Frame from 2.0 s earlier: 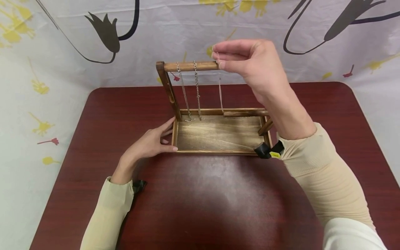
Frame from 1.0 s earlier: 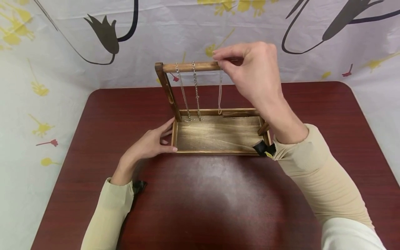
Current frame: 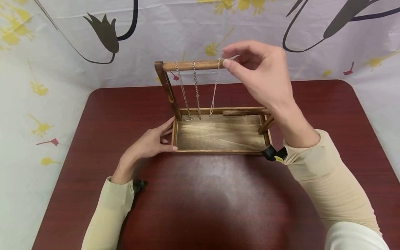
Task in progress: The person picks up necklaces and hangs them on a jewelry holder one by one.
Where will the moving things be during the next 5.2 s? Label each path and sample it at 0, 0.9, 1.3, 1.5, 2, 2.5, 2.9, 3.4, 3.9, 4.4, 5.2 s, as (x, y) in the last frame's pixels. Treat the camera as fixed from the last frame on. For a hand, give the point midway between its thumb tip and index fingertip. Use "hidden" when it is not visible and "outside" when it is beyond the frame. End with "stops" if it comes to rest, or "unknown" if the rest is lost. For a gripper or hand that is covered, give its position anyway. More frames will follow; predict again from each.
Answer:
right hand: (228, 57) (251, 76) (257, 82) (260, 84) (262, 89) (264, 91) (265, 96) (258, 104) (255, 107) (254, 114) (251, 121)

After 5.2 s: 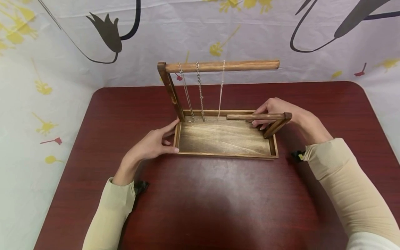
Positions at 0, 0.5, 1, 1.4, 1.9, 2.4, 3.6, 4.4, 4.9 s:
thin dark chain necklace with pendant: (224, 122) (224, 122) (224, 122) (224, 122) (224, 122) (224, 122) (224, 122) (228, 120) (232, 119)
right hand: (256, 123) (257, 117) (255, 119) (253, 122) (256, 123) (257, 123) (259, 116) (259, 113) (261, 106)

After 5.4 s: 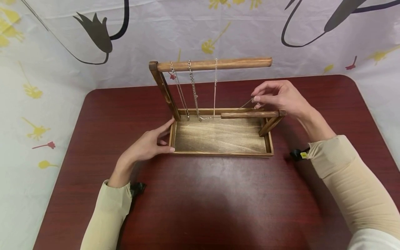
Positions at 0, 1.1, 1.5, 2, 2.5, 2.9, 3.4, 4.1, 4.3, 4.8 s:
thin dark chain necklace with pendant: (233, 112) (242, 108) (247, 107) (248, 105) (255, 103) (261, 101) (262, 101) (262, 101) (261, 99) (261, 96)
right hand: (258, 98) (264, 91) (267, 87) (270, 87) (273, 85) (282, 80) (282, 77) (285, 77) (287, 74) (286, 71)

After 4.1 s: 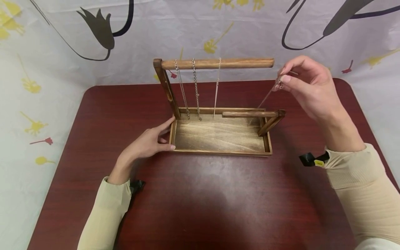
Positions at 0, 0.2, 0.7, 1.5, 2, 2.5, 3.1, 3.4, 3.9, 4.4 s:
thin dark chain necklace with pendant: (264, 101) (263, 99) (262, 95) (264, 90) (267, 81) (259, 76) (255, 75) (249, 78) (238, 79) hidden
right hand: (286, 78) (288, 76) (288, 72) (291, 65) (295, 51) (287, 45) (271, 44) (264, 46) (253, 51) unknown

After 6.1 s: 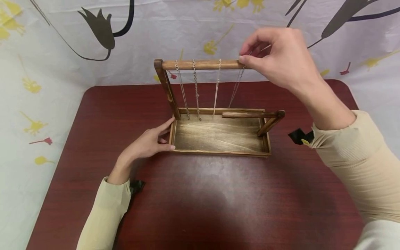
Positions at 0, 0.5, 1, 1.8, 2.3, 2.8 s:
right hand: (245, 57) (245, 60) (245, 60) (252, 65) (259, 68) unknown

